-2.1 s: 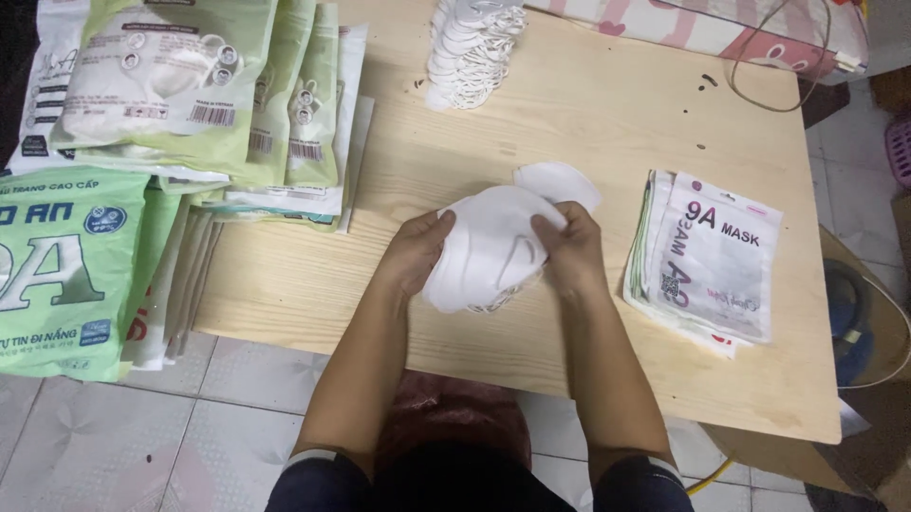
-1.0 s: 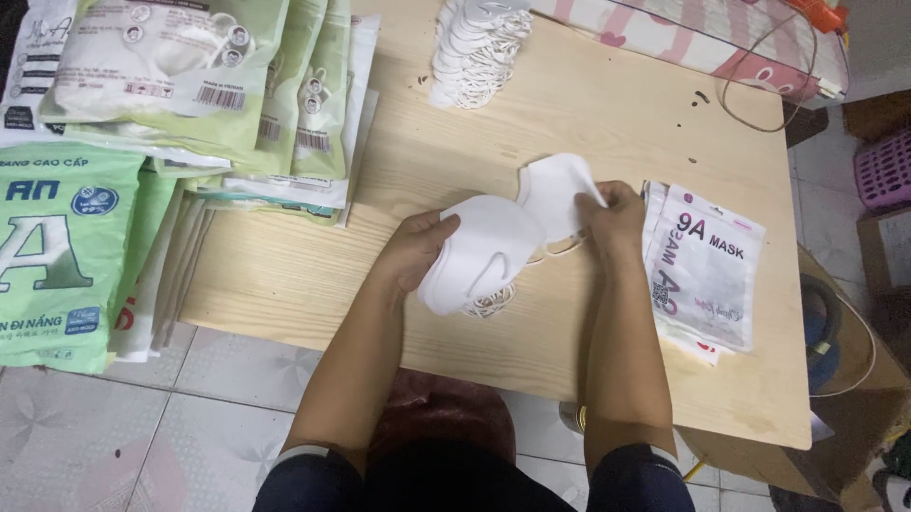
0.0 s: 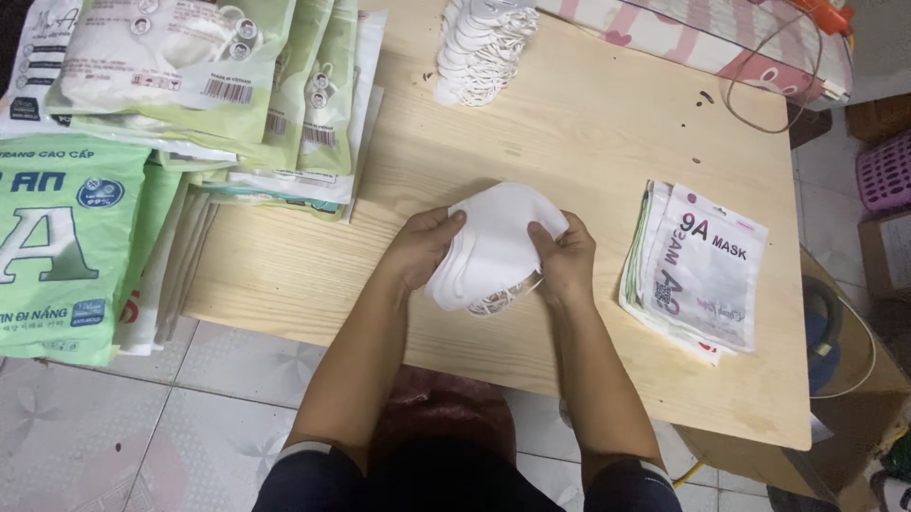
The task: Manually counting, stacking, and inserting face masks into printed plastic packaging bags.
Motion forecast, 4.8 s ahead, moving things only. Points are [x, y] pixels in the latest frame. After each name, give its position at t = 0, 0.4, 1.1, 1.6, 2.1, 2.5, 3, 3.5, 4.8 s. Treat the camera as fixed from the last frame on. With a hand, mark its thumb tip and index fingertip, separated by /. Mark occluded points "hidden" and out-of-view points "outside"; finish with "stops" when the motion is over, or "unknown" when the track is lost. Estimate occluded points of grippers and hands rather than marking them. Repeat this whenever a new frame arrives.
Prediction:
thick stack of white face masks: [481, 259] [474, 257] [488, 245] [480, 241] [477, 242] [476, 241] [479, 249] [490, 238] [469, 250]
small bunch of white face masks: [504, 239] [547, 219] hidden hidden hidden hidden hidden hidden hidden
small bunch of white face masks: hidden hidden hidden hidden hidden hidden outside outside [546, 196]
left hand: [465, 212]/[476, 210] [460, 214]/[469, 213] [468, 212]/[473, 210] [468, 207]/[473, 214] [470, 206]/[472, 218] [467, 207]/[471, 217] [467, 221]/[467, 231] [463, 204]/[469, 212] [455, 216]/[462, 207]
right hand: [532, 222]/[542, 214] [578, 211]/[582, 210] [543, 151]/[542, 145] [495, 26]/[499, 8] [479, 32]/outside [518, 17]/[513, 12] [496, 45]/[489, 39] [642, 9]/[643, 6] [592, 182]/[602, 178]

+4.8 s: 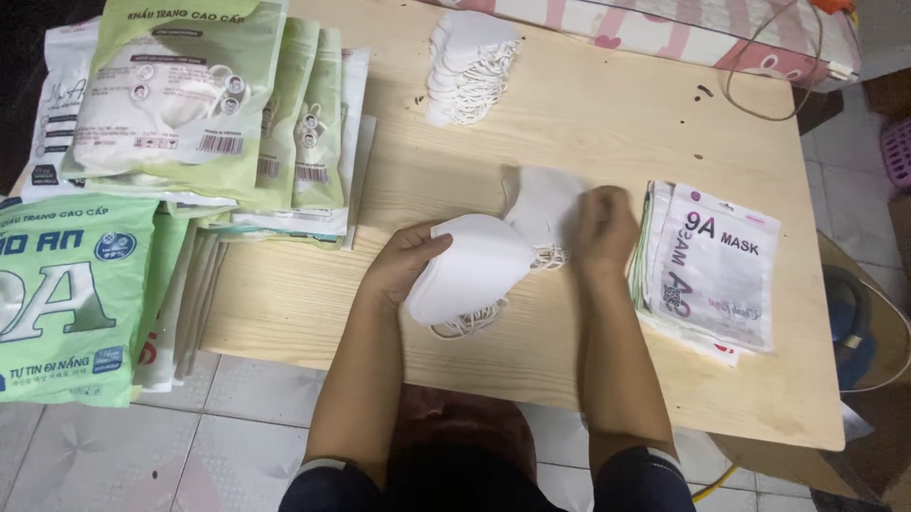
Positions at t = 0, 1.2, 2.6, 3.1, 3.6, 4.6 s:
thick stack of white face masks: [470, 270] [450, 248] [475, 232] [479, 230] [471, 258] [502, 241]
small bunch of white face masks: [545, 209] [565, 183] stops
left hand: [452, 239]/[459, 229] [419, 218]/[425, 209] [418, 211]/[458, 224] [425, 212]/[460, 241] [416, 210]/[455, 221] [460, 227]/[447, 197]
right hand: [588, 193]/[598, 188] [529, 224]/[514, 231] [486, 257]/[500, 226] [475, 258]/[496, 229] [488, 264]/[498, 239] [528, 243]/[535, 226]

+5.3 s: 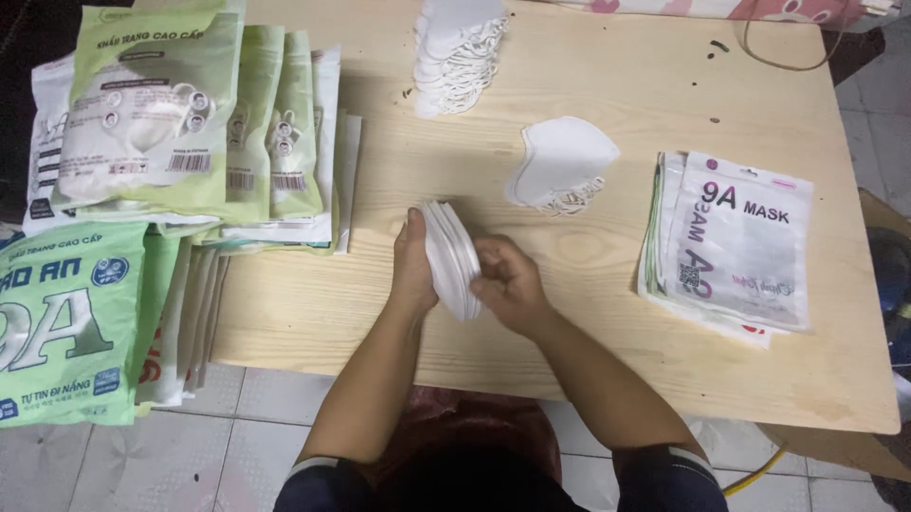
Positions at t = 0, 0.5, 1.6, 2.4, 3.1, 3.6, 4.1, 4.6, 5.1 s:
left hand: [414, 211]/[435, 208] [417, 206]/[455, 211] stops
right hand: [468, 282]/[468, 251] [487, 255]/[481, 227] [476, 269]/[474, 236] [484, 258]/[474, 236] [482, 261]/[473, 238] [482, 259]/[471, 237] [478, 263]/[472, 235] [465, 275]/[467, 241] [474, 268]/[470, 239]

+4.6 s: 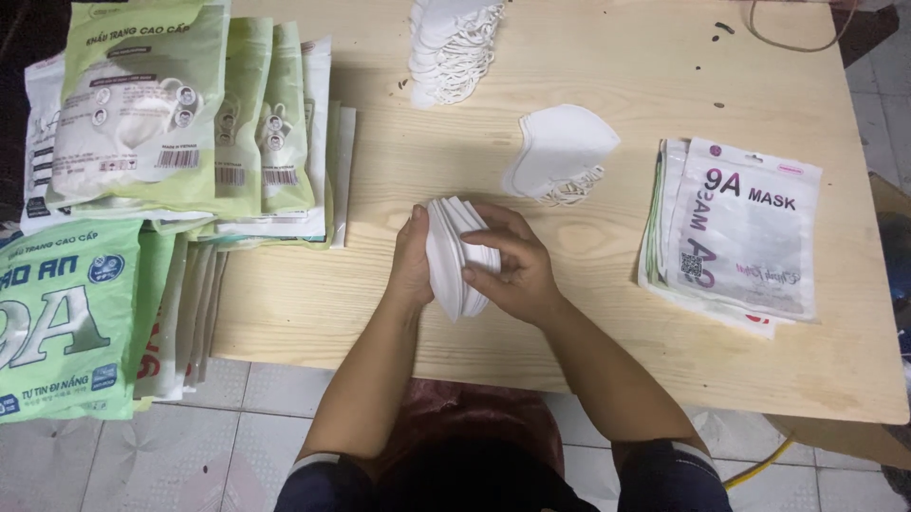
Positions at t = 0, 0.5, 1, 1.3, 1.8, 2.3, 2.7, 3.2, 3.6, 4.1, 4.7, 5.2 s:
thick stack of white face masks: [458, 256] [459, 258] [460, 244] [489, 241] [481, 254] [490, 277] [480, 275] [539, 259] [585, 233] [586, 303] [529, 343] [524, 359]
white and purple 9A MASK plastic bag: [746, 230] [746, 230] [746, 230] [746, 230] [746, 230] [741, 233] [765, 233] [635, 276] [448, 330] [427, 303] [423, 296] [433, 294]
left hand: [420, 203]/[447, 209] [423, 202]/[449, 206] [446, 205]/[432, 198] [430, 207]/[390, 185] [680, 217]/[682, 210] [728, 200]/[744, 168] [739, 190]/[754, 178] [657, 219]/[632, 251] [516, 339]/[521, 335] [505, 350]/[492, 306] [479, 318]/[472, 303] [477, 323]/[478, 320]
right hand: [463, 268]/[464, 233] [471, 260]/[467, 231] [480, 248]/[480, 213] [526, 231]/[529, 202] [548, 242]/[552, 218] [609, 224]/[615, 199] [561, 220]/[571, 200] [540, 244]/[529, 225] [626, 248]/[652, 226] [627, 324]/[641, 299] [573, 345]/[570, 318] [565, 358]/[559, 328]

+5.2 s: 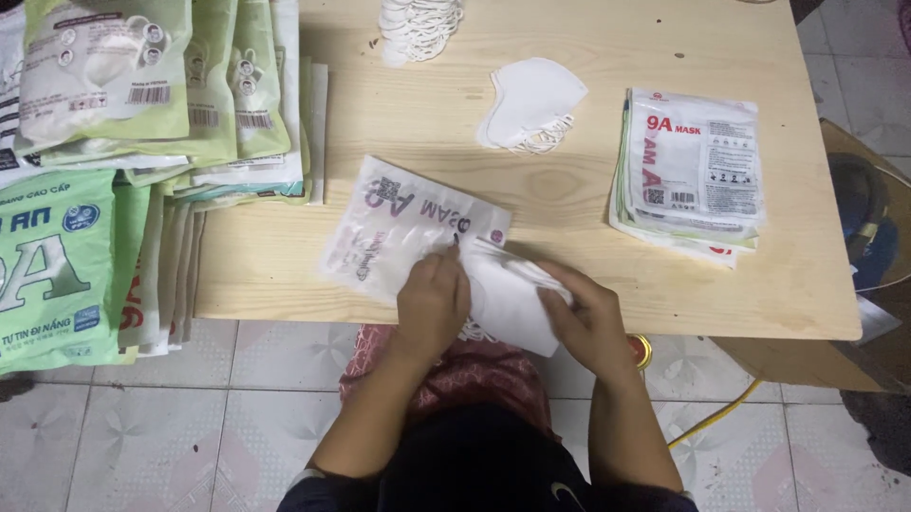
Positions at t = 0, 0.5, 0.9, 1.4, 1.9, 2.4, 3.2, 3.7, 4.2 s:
thick stack of white face masks: [505, 294] [481, 293] [450, 261] [433, 254] [434, 252] [433, 250] [420, 259] [71, 280] outside
white and purple 9A MASK plastic bag: [416, 239] [417, 240] [434, 239] [449, 256] [449, 257] [445, 252] [443, 264] [127, 292] outside
left hand: [459, 261]/[460, 259] [455, 267]/[456, 258] [478, 284]/[477, 265] [496, 301]/[497, 283] [481, 330]/[492, 301] [480, 318]/[487, 304] [338, 307]/[303, 275] [143, 384]/[148, 357] outside
right hand: [544, 291]/[537, 262] [510, 307]/[509, 285] [491, 298]/[486, 294] [497, 271]/[496, 273] [515, 275]/[501, 260] [509, 296]/[493, 279] [478, 302]/[484, 301] [226, 326]/[199, 281] [316, 328]/[300, 310]

